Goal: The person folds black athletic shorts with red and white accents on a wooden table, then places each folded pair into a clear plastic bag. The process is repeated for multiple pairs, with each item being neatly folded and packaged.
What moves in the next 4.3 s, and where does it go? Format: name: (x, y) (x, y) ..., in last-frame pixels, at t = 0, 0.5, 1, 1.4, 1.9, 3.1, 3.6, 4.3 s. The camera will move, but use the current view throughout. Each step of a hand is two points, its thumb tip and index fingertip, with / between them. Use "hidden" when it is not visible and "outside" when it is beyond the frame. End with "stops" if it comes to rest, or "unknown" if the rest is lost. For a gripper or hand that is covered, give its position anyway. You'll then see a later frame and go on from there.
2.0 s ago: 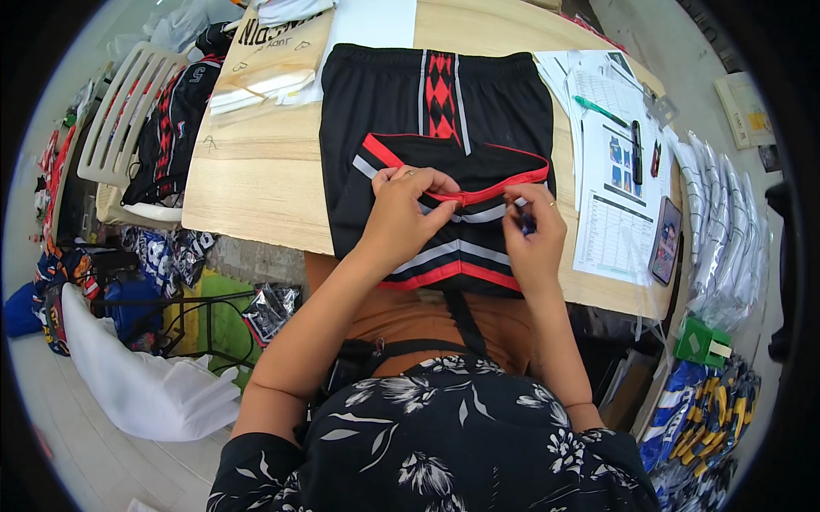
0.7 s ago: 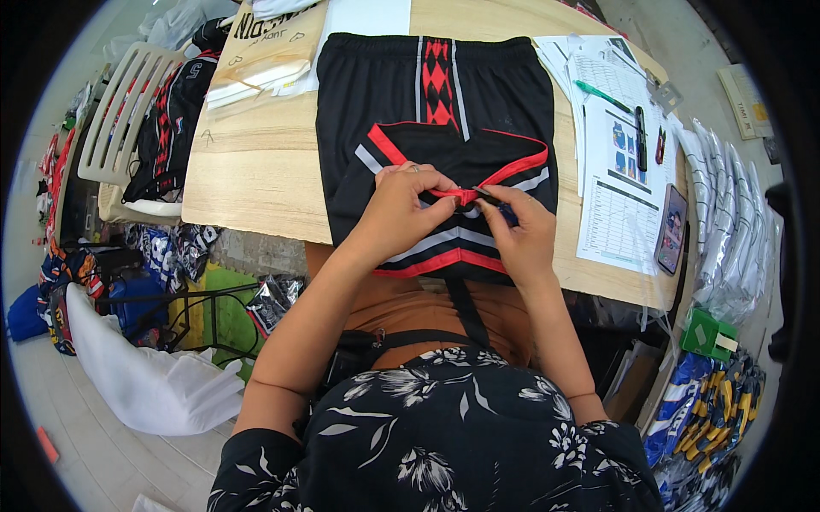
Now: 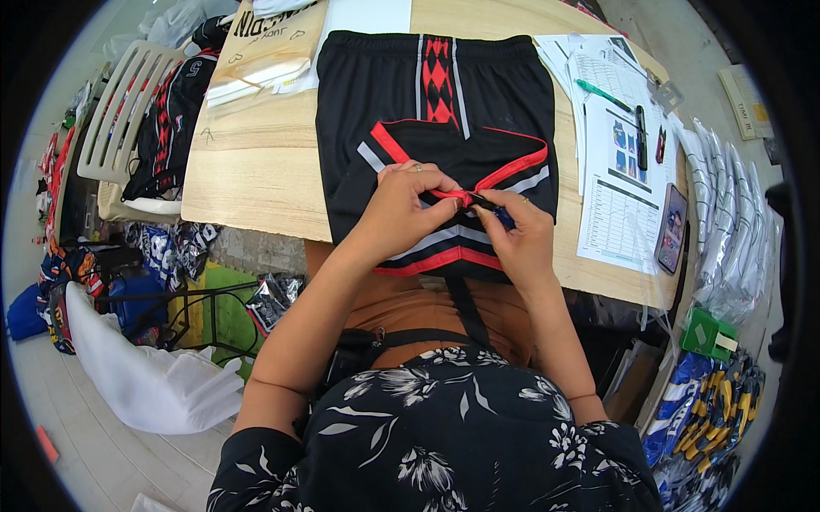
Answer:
blue thread snips: (495, 210) (498, 216) (497, 220) (499, 227) (496, 223) (497, 227) (493, 225) (507, 250)
left hand: (451, 205)/(452, 197) (452, 205)/(449, 196) (456, 210)/(455, 201) (455, 211)/(459, 203) (456, 213)/(463, 205) (459, 207)/(460, 198) (459, 208)/(460, 199) (454, 258)/(462, 240)
right hand: (480, 210)/(483, 193) (479, 217)/(482, 203) (482, 219)/(483, 208) (481, 233)/(483, 223) (482, 234)/(485, 231) (475, 233)/(490, 216) (476, 228)/(489, 213) (490, 255)/(489, 240)

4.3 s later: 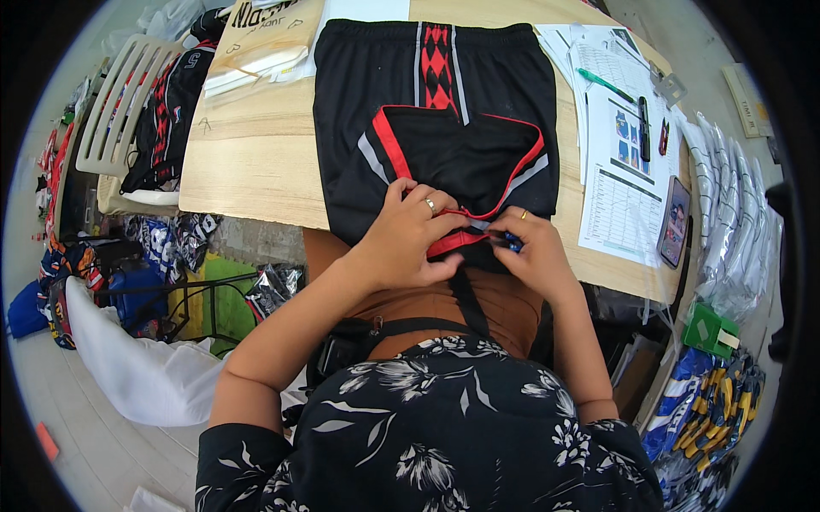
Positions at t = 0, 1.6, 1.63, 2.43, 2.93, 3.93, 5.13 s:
black shorts with red and white accents: (437, 143) (443, 140) (443, 136) (432, 178) (456, 78) (450, 142) (450, 144)
blue thread snips: (507, 239) hidden hidden (559, 136) (649, 151) (570, 186) hidden
left hand: (453, 246)/(461, 228) (383, 204)/(394, 198) (357, 201)/(365, 193) (341, 134)/(330, 115) (290, 108)/(276, 70) (359, 136)/(344, 145) (340, 156)/(341, 149)
right hand: (490, 244)/(489, 229) (543, 202)/(526, 192) (558, 199)/(544, 186) (542, 141)/(550, 123) (621, 149)/(628, 127) (548, 172)/(549, 179) (538, 206)/(545, 190)

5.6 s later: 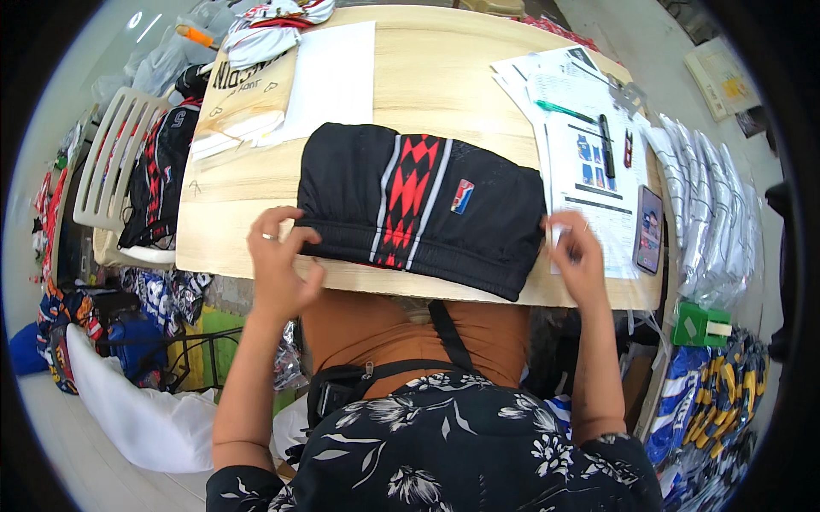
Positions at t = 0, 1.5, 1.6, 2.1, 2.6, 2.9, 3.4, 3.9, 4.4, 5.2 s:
black shorts with red and white accents: (420, 209) (432, 171) (428, 170) (425, 173) (409, 169) (446, 153) stops
blue thread snips: (570, 250) (588, 167) stops
clear plastic bag: hidden hidden hidden hidden hidden hidden (245, 128) (241, 117) (251, 214) (274, 204)
left hand: (326, 263)/(328, 242) (359, 190)/(381, 193) (356, 189)/(380, 191) (381, 190)/(393, 201) (302, 141)/(306, 139) (265, 116)/(255, 111) (267, 118)/(258, 118) (226, 99)/(228, 108) (326, 233)/(319, 234) (324, 162)/(322, 150)
right hand: (534, 246)/(541, 224) (362, 198)/(392, 157) (363, 188)/(392, 157) (402, 145)/(403, 148) (366, 202)/(360, 159) (387, 192)/(386, 147) (402, 176)/(403, 136) (401, 172)/(401, 131) (344, 229)/(339, 227) (428, 196)/(392, 106)

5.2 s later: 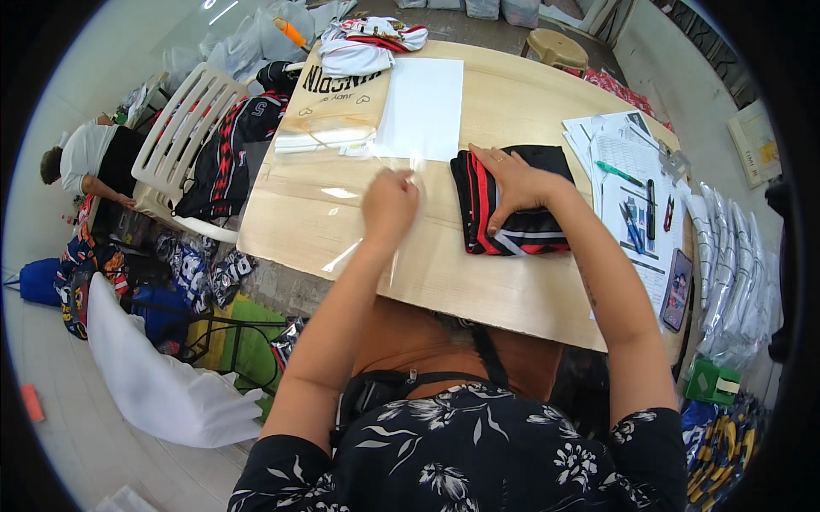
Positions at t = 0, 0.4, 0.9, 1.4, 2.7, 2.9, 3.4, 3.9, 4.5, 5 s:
black shorts with red and white accents: (515, 202) (514, 270) (502, 269) (493, 240) (489, 227) (447, 189) (465, 224) (470, 176) (469, 174) (460, 186)
clear plastic bag: (352, 211) (409, 230) (410, 209) (475, 175) (493, 248) (463, 223) (465, 257) (480, 221) (479, 213) (459, 226)
left hand: (407, 183)/(406, 172) (472, 242)/(479, 213) (479, 219)/(495, 184) (453, 239)/(451, 202) (493, 351)/(474, 368) (494, 357)/(475, 372) (469, 210)/(472, 181) (499, 236)/(509, 203) (441, 317)/(459, 306) (412, 306)/(414, 296)
right hand: (494, 233)/(475, 145) (498, 272)/(511, 221) (448, 241)/(463, 203) (476, 175)/(511, 176) (476, 201)/(473, 166) (430, 169)/(421, 138) (478, 258)/(478, 221) (487, 319)/(473, 302) (479, 331)/(477, 328) (649, 303)/(653, 287)

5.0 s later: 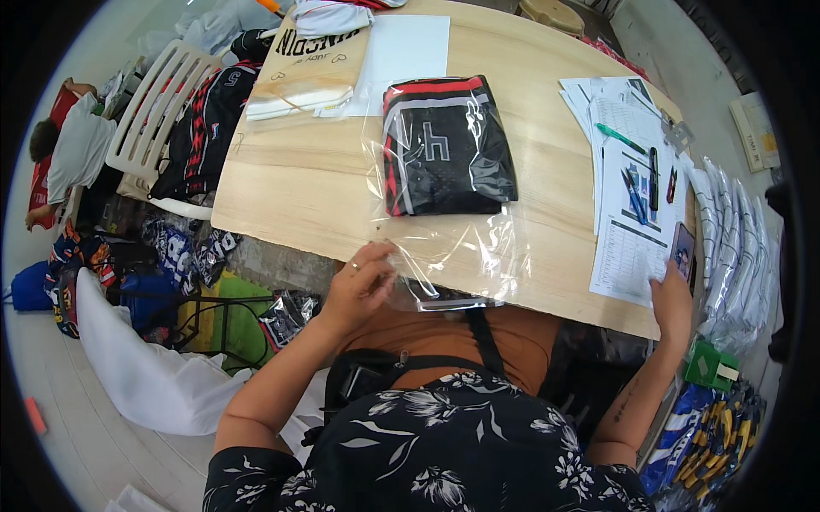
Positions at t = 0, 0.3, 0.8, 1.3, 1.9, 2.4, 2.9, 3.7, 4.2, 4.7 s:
black shorts with red and white accents: (447, 146) (445, 149) (450, 162) (459, 164) (261, 328) (305, 346) (305, 346) (305, 346) (305, 346) hidden
black shorts with red and white accents: (202, 136) (202, 136) (202, 136) (202, 136) (202, 136) (202, 136) (206, 129) (170, 117) (472, 222) (512, 240)
clear plastic bag: (447, 189) (445, 186) (451, 165) (459, 164) (263, 329) (305, 346) (305, 346) (305, 346) (305, 346) hidden
left hand: (396, 277)/(398, 266) (387, 253)/(398, 241) (405, 142)/(395, 112) (402, 171)/(367, 151) (238, 335)/(215, 342) (208, 171)/(210, 164) (201, 171)/(202, 161) (141, 92)/(141, 72) (301, 106)/(341, 95) (468, 198)/(482, 165)
right hand: (651, 278)/(656, 261) (516, 254)/(507, 243) (493, 159)/(503, 132) (479, 146)/(491, 126) (420, 215)/(407, 196) (421, 222)/(413, 205) (415, 227)/(408, 210) (372, 229)/(368, 202) (619, 211)/(603, 186) (567, 237)/(577, 215)

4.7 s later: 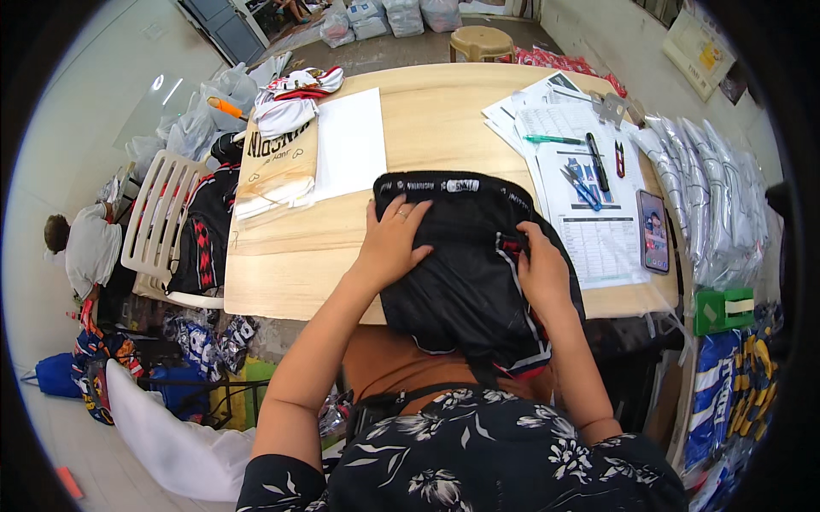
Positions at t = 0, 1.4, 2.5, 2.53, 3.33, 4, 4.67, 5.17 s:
black shorts with red and white accents: (471, 269) (467, 286) (464, 291) (465, 287) (459, 287) (467, 285) (440, 283) (387, 278)
blue thread snips: (582, 187) (558, 203) (511, 244) (513, 241) (500, 244) hidden hidden hidden
left hand: (427, 245)/(430, 213) (469, 292)/(479, 270) (479, 247)/(485, 230) (480, 246)/(485, 229) (473, 230)/(478, 231) (426, 295)/(423, 273) unknown
right hand: (521, 249)/(523, 226) (552, 215)/(540, 198) (509, 235)/(510, 236) (511, 238)/(512, 239) (496, 252)/(506, 238) (503, 217)/(495, 207) unknown

